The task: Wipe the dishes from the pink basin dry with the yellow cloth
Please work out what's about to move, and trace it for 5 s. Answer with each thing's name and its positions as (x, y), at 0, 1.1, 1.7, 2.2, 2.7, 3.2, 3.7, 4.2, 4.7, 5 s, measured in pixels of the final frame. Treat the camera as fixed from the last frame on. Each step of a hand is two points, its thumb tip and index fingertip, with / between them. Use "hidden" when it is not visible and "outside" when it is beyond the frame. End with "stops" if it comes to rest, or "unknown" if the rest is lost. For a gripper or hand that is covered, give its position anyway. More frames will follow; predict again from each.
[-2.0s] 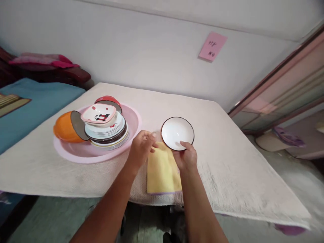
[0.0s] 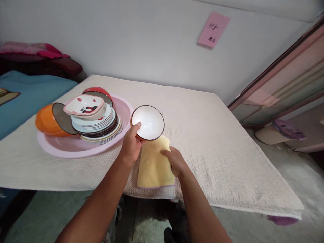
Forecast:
small orange bowl with white inside: (148, 123) (158, 132) (162, 135) (162, 135) (157, 136) (152, 135) (152, 134) (149, 135) (152, 136) (157, 136)
yellow cloth with purple trim: (155, 163) (167, 142) (161, 157) (160, 158) (161, 145) (157, 142) (157, 140) (152, 143) (153, 145) (156, 142)
left hand: (141, 122)/(143, 121) (159, 137)/(154, 136) (154, 130)/(161, 129) (161, 135)/(159, 132) (158, 138)/(155, 133) (153, 137)/(153, 134) (150, 136)/(151, 132) (146, 134)/(148, 131) (148, 136)/(150, 130) (148, 133)/(151, 130)
right hand: (162, 150)/(161, 150) (149, 161)/(147, 144) (156, 153)/(158, 145) (156, 155)/(157, 146) (154, 160)/(148, 146) (152, 160)/(144, 146) (157, 157)/(145, 146) (148, 161)/(145, 146) (154, 160)/(146, 144) (153, 157)/(151, 142)

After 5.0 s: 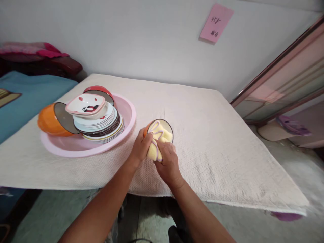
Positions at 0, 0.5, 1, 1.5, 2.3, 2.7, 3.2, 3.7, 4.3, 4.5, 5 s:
small orange bowl with white inside: (159, 134) (158, 133) (158, 132) (159, 132) (164, 139) (162, 141) (165, 138) (167, 142) (165, 144) (165, 145) (168, 141)
yellow cloth with purple trim: (158, 140) (160, 143) (168, 152) (161, 155) (169, 156) (168, 155) (170, 152) (173, 155) (169, 156) (170, 159) (173, 157)
left hand: (151, 131)/(153, 128) (151, 129)/(153, 128) (152, 129)/(154, 126) (154, 130)/(155, 126) (163, 147)/(159, 128) (161, 147)/(159, 132) (161, 138)/(161, 129) (163, 148)/(163, 133) (163, 149)/(164, 140) (163, 150)/(163, 143) (165, 146)/(163, 133)
right hand: (156, 155)/(153, 140) (167, 158)/(157, 148) (176, 152)/(171, 140) (171, 151)/(164, 141) (172, 142)/(173, 138) (172, 144)/(173, 138) (178, 142)/(177, 140) (179, 144)/(176, 139) (175, 145)/(174, 138) (172, 145)/(172, 141) (178, 141)/(179, 140)

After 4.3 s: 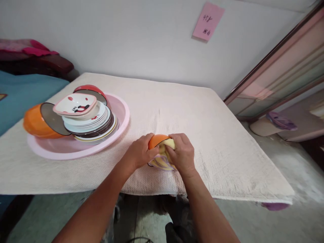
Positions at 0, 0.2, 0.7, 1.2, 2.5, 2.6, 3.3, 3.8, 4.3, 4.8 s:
small orange bowl with white inside: (159, 143) (159, 144) (162, 140) (158, 142) (156, 148) (156, 147) (154, 138) (160, 146) (155, 144) (159, 144)
yellow cloth with purple trim: (164, 155) (164, 158) (168, 156) (165, 155) (159, 154) (159, 151) (171, 150) (174, 151) (166, 149) (173, 154)
left hand: (157, 148)/(158, 139) (157, 149)/(157, 142) (159, 145)/(157, 132) (155, 142)/(156, 138) (157, 142)/(156, 144) (156, 141)/(155, 142) (153, 141)/(152, 131) (153, 149)/(160, 136) (151, 143)/(155, 135) (147, 144)/(153, 133)
right hand: (169, 144)/(169, 137) (167, 144)/(166, 139) (172, 139)/(174, 139) (166, 142)/(172, 132) (161, 143)/(162, 138) (162, 143)/(163, 140) (176, 144)/(174, 145) (183, 135)/(185, 132) (178, 141)/(172, 136) (176, 141)/(174, 142)

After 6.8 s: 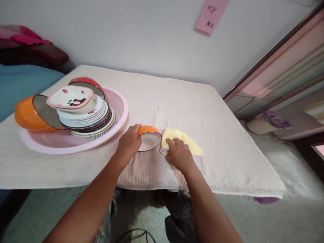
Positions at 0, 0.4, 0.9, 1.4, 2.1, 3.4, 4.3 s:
small orange bowl with white inside: (149, 138) (149, 138) (150, 138) (151, 138) (160, 134) (162, 132) (157, 136)
yellow cloth with purple trim: (179, 142) (189, 140) (160, 137) (168, 134) (183, 130) (183, 130) (178, 131)
left hand: (137, 136)/(143, 126) (137, 136)/(143, 126) (151, 141)/(152, 132) (148, 138)/(151, 128) (153, 141)/(154, 137) (159, 139)/(158, 130) (153, 138)/(154, 128)
right hand: (170, 154)/(167, 142) (196, 133)/(192, 133) (172, 147)/(175, 129) (167, 143)/(168, 131) (176, 138)/(182, 128) (177, 137)/(180, 132) (176, 138)/(180, 131)

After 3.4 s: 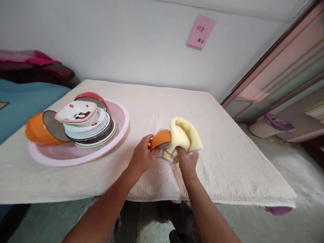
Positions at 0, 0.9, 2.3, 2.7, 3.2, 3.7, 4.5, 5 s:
small orange bowl with white inside: (161, 140) (157, 144) (166, 138) (157, 138) (159, 142) (166, 139) (154, 134) (162, 147)
yellow cloth with purple trim: (183, 138) (178, 138) (183, 141) (178, 139) (183, 140) (185, 141) (174, 148) (184, 144)
left hand: (159, 147)/(158, 139) (153, 147)/(155, 137) (156, 142)/(156, 142) (148, 138)/(150, 140) (152, 142)/(152, 144) (157, 140)/(158, 141) (151, 137)/(152, 136) (156, 148)/(156, 147)
right hand: (176, 145)/(179, 139) (175, 146)/(180, 138) (174, 146)/(177, 138) (168, 148)/(172, 139) (173, 148)/(178, 140) (173, 146)/(178, 136) (171, 154)/(167, 145) (181, 149)/(177, 145)

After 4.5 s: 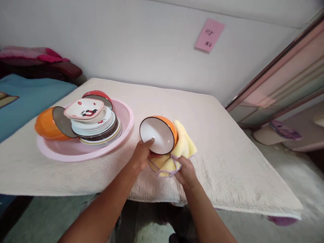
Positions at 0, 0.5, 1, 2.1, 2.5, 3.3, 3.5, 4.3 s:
small orange bowl with white inside: (158, 135) (165, 149) (161, 146) (173, 133) (198, 126) (204, 126) stops
yellow cloth with purple trim: (178, 150) (188, 147) (185, 152) (198, 174) (198, 173) (192, 169) (181, 179) (119, 199)
left hand: (155, 138)/(156, 137) (160, 149)/(160, 148) (154, 149)/(155, 145) (171, 141)/(171, 142) (197, 130)/(194, 130) (177, 147)/(175, 150) unknown
right hand: (175, 155)/(171, 147) (185, 151)/(181, 147) (187, 152)/(185, 148) (209, 168)/(204, 165) (206, 165)/(202, 163) (204, 159)/(196, 155) (194, 167)/(184, 159) (150, 198)/(137, 195)

